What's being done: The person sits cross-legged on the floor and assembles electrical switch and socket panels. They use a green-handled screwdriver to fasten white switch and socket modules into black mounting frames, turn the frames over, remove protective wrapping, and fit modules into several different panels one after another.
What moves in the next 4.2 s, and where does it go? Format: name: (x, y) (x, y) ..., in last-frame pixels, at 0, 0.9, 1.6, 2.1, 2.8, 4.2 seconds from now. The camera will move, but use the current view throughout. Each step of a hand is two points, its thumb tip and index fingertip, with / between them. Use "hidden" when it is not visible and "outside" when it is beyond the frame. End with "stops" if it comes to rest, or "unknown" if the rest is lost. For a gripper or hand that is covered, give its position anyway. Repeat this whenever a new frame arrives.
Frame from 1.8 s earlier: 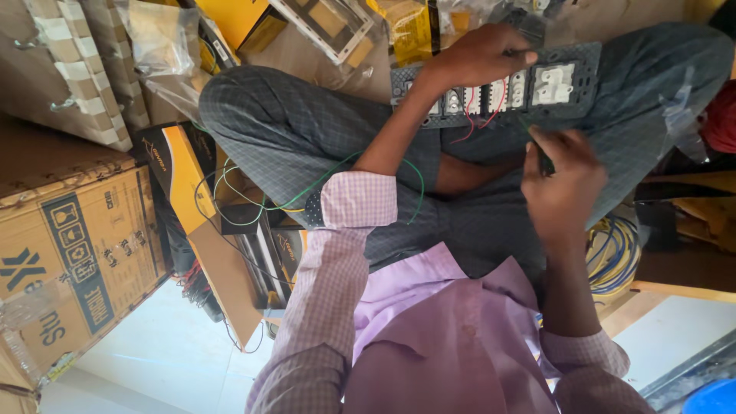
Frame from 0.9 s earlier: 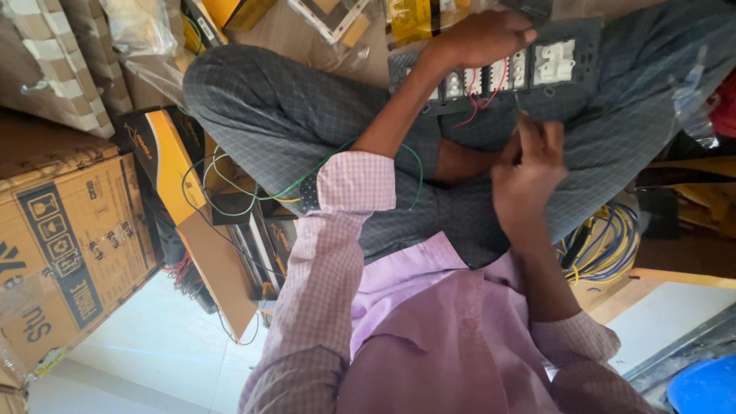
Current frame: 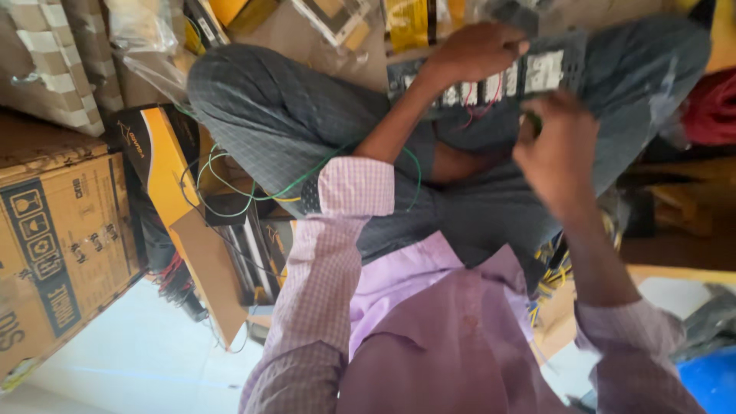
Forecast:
green-handled screwdriver: (530, 120) (557, 88) (527, 90) (506, 86) (487, 46) (487, 69)
black switch and socket panel with red wires: (492, 80) (500, 80) (521, 59) (504, 49) (483, 74) (502, 38)
small grey and white switch module: (511, 79) (516, 82) (524, 55) (530, 33) hidden (528, 20)
left hand: (529, 48)/(518, 49) (515, 57)/(525, 43) (529, 31)/(545, 3) (472, 54)/(496, 28) (466, 67)/(478, 40) (478, 40)/(473, 21)
right hand: (528, 121)/(527, 112) (559, 104)/(558, 92) (526, 91)/(528, 72) (501, 82)/(498, 65) (500, 64)/(487, 51) (497, 87)/(493, 60)

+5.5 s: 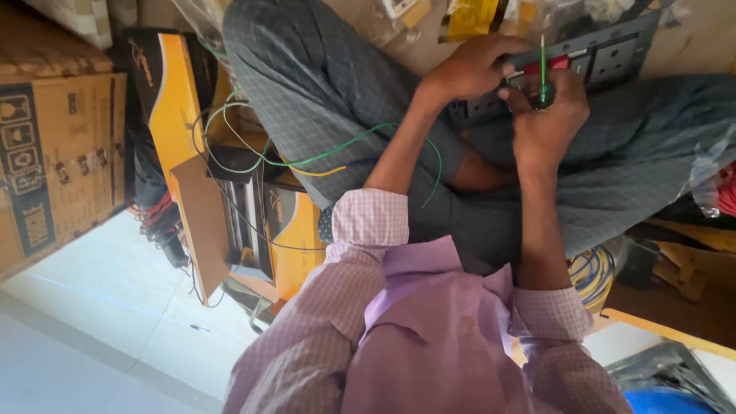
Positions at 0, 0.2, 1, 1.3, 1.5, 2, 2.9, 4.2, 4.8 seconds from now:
green-handled screwdriver: (543, 80) (548, 78) (540, 85) (548, 79) (553, 85) (578, 85) (574, 105) (543, 98) (541, 93)
black switch and socket panel with red wires: (552, 69) (557, 69) (560, 73) (565, 70) (562, 68) (586, 58) (573, 73) (548, 76) (548, 71)
small grey and white switch module: (578, 61) (579, 62) (585, 66) (588, 64) (586, 63) (614, 43) (596, 63) (566, 65) (567, 57)
left hand: (516, 71)/(534, 44) (521, 80)/(534, 46) (522, 81)/(533, 48) (527, 87)/(532, 50) (522, 83)/(526, 55) (537, 70)/(541, 40) (535, 96)/(529, 49) (504, 118)/(499, 58) (502, 103)/(499, 52)
right hand: (501, 91)/(533, 84) (512, 78)/(538, 82) (507, 96)/(534, 89) (523, 91)/(542, 83) (520, 86)/(543, 87) (536, 96)/(554, 89) (535, 116)/(545, 115) (512, 110)/(521, 101) (512, 106)/(520, 96)

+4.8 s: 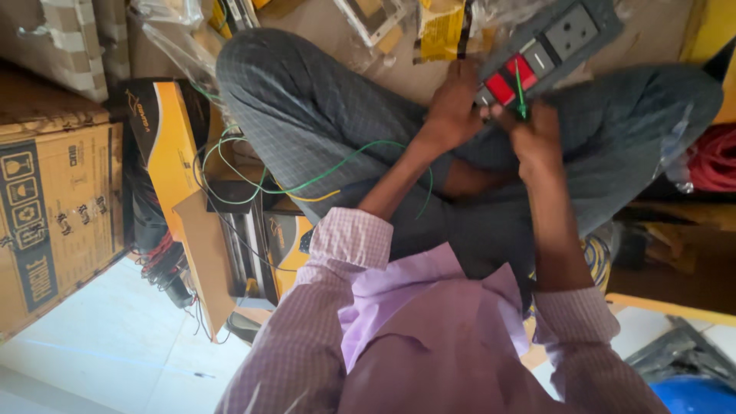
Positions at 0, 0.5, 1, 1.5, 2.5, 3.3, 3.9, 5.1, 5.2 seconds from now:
green-handled screwdriver: (520, 92) (532, 94) (617, 113) (611, 105) hidden (609, 36) (647, 96) (608, 104) (614, 103)
black switch and socket panel with red wires: (523, 72) (533, 70) (550, 87) (548, 93) (543, 94) (566, 93) (563, 99) stops
small grey and white switch module: (538, 59) (550, 59) (572, 77) (568, 85) (565, 83) (579, 88) (614, 82) (584, 95) (587, 94)
left hand: (485, 107)/(475, 61) (499, 99)/(489, 58) (533, 94)/(539, 53) (554, 72)/(559, 54) (548, 71)/(549, 51) (562, 87)/(568, 59) (569, 72)/(573, 57) (576, 95)/(582, 63) (581, 91)/(587, 59)
right hand: (495, 107)/(501, 97) (501, 107)/(511, 94) (604, 133)/(616, 108) (601, 94)/(594, 78) (594, 95)/(585, 78) (621, 56)/(600, 45) (600, 104)/(633, 87) (577, 103)/(599, 103) (579, 103)/(601, 98)

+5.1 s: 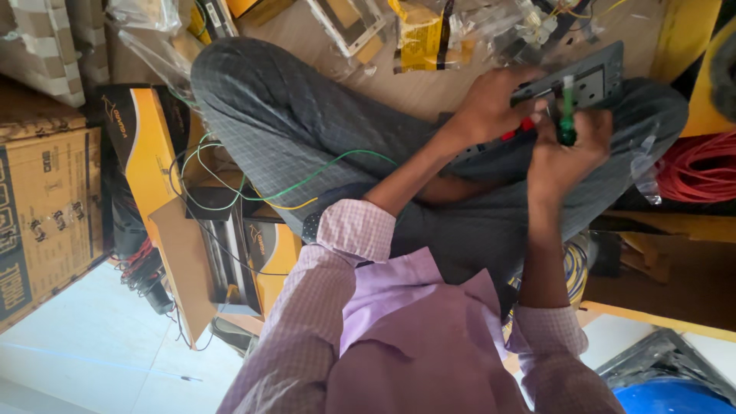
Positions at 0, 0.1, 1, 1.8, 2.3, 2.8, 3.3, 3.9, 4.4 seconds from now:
green-handled screwdriver: (567, 117) (573, 116) (584, 108) (583, 120) (599, 120) (577, 130) (697, 125) (537, 123) (607, 150)
black switch and socket panel with red wires: (529, 117) (530, 114) (541, 118) (543, 123) (545, 125) (535, 105) (490, 84) (496, 85) (487, 67)
small grey and white switch module: (545, 108) (548, 107) (554, 107) (560, 115) (561, 118) (543, 96) (504, 62) (502, 60) (492, 50)
left hand: (538, 107)/(543, 76) (542, 104)/(547, 73) (552, 102)/(544, 75) (559, 109)/(555, 87) (559, 113)/(555, 87) (536, 122)/(524, 64) (458, 71)/(527, 63) (462, 61)/(541, 41) (445, 36)/(510, 48)
right hand: (539, 116)/(558, 116) (540, 116)/(560, 112) (553, 110)/(569, 102) (560, 122)/(576, 116) (553, 121)/(575, 112) (542, 142)/(550, 141) (659, 104)/(664, 108) (502, 141)/(524, 106) (559, 143)/(570, 147)

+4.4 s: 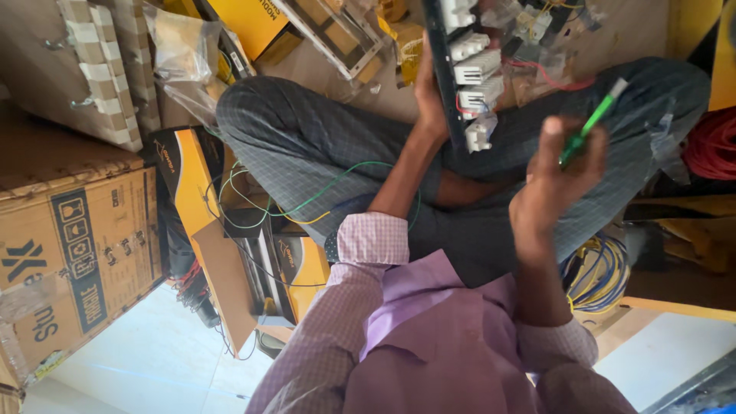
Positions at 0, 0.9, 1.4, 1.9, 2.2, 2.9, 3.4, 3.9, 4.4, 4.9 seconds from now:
green-handled screwdriver: (590, 124) (602, 109) (543, 97) (543, 95) (544, 94) (628, 51) (702, 137) (707, 121) outside outside
black switch and socket panel with red wires: (466, 62) (463, 74) (470, 80) (431, 66) (441, 97) (510, 43) (694, 72) outside outside outside
small grey and white switch module: (468, 46) (460, 51) (469, 60) (423, 51) (423, 96) (474, 49) (667, 75) outside outside hidden
thin green wire: (317, 193) (317, 193) (317, 193) (317, 193) (317, 193) (317, 193) (317, 193) (317, 193) (317, 193) (335, 164)
left hand: (421, 41)/(484, 41) (413, 52)/(478, 34) (426, 52)/(485, 41) (389, 59)/(450, 39) (403, 24)/(428, 68) (423, 33)/(419, 24) (607, 73)/(612, 46) (691, 38)/outside (393, 172)/(391, 140) (314, 186)/(324, 172)
right hand: (540, 123)/(553, 126) (578, 114)/(583, 107) (510, 120)/(509, 114) (716, 129)/(693, 125) (540, 104)/(543, 101) (604, 56)/(608, 50) (675, 114)/(675, 110) (670, 109)/(670, 105) (703, 109)/outside (702, 116)/(731, 102)

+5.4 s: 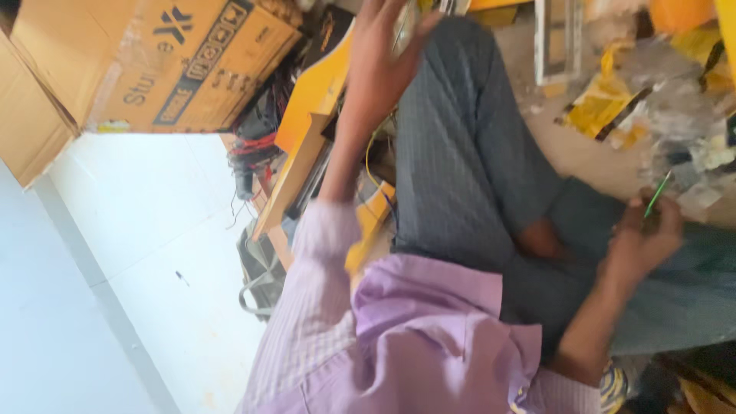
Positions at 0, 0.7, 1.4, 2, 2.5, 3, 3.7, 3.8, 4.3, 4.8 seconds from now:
green-handled screwdriver: (655, 199) (650, 194) (659, 203) (633, 174) (626, 179) hidden hidden hidden hidden hidden
dark cover plate in yellow and clear plastic sleeve: hidden hidden hidden hidden (285, 169) (612, 139) (696, 231) (702, 228) (716, 176) (676, 134)
plastic-wrapped white-edged mounting frame: hidden (330, 172) (348, 168) (340, 185) (335, 202) (455, 101) (448, 169) (451, 162) (436, 115) (439, 95)
thin green wire: (418, 126) (372, 108) (372, 108) (372, 108) (372, 108) (372, 108) (372, 108) hidden hidden hidden
left hand: (421, 33)/(408, 13) (322, 205)/(324, 196) (342, 195)/(342, 181) (361, 172)/(349, 167) (253, 179)/(261, 176) (682, 186)/outside (539, 216)/(589, 159) (531, 200)/(580, 140) (589, 139)/(588, 117) (606, 101)/(612, 77)
right hand: (635, 200)/(639, 195) (632, 189)/(640, 185) (640, 202)/(649, 196) (646, 192)/(649, 177) (665, 184)/(665, 177) (691, 226)/(708, 180) outside outside outside (595, 162)/(613, 140)

